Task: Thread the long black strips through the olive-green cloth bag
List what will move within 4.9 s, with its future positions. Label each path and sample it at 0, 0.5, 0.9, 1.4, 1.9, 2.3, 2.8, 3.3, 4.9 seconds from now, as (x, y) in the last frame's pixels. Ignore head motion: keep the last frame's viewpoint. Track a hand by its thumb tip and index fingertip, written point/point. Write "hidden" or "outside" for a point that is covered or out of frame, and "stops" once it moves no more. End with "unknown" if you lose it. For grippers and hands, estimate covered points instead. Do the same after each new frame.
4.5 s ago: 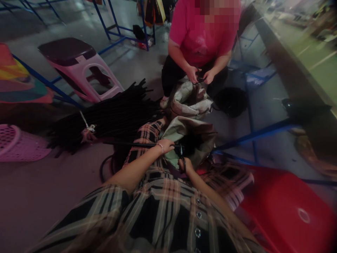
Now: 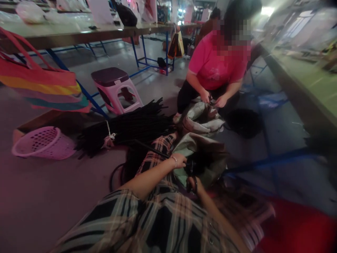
black-handled scissors: (192, 176) (193, 174) (194, 175) (194, 173) (193, 173) (193, 173) (193, 173) (193, 172) (199, 171)

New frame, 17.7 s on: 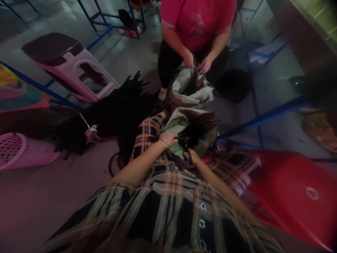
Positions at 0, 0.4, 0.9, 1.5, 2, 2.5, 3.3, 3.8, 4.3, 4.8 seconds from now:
long black strip: (153, 140) (153, 140) (153, 140) (152, 139) (153, 140) (154, 141) (151, 140) (152, 139) (154, 139) (178, 138)

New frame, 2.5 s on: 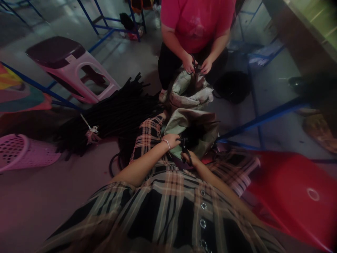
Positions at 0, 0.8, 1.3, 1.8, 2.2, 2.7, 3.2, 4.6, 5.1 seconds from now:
black-handled scissors: (185, 150) (187, 148) (187, 148) (189, 148) (190, 146) (190, 143) (196, 140) (193, 144) (193, 144)
long black strip: (154, 142) (152, 141) (152, 140) (154, 140) (179, 139) (179, 135) (180, 131) (188, 135) (188, 134)
left hand: (180, 142)/(180, 140) (176, 140)/(176, 138) (175, 140)/(175, 139) (176, 138)/(176, 137) (179, 140)/(177, 141) (180, 136)/(176, 138) (181, 133)/(178, 134) (186, 137)/(188, 134) (187, 137)/(188, 136)
right hand: (182, 154)/(182, 156) (184, 153)/(185, 156) (185, 154)/(185, 157) (186, 153)/(187, 155) (185, 148)/(187, 151) (185, 145)/(186, 147) (189, 141)/(190, 144) (190, 149)/(189, 148) (189, 149)/(191, 150)

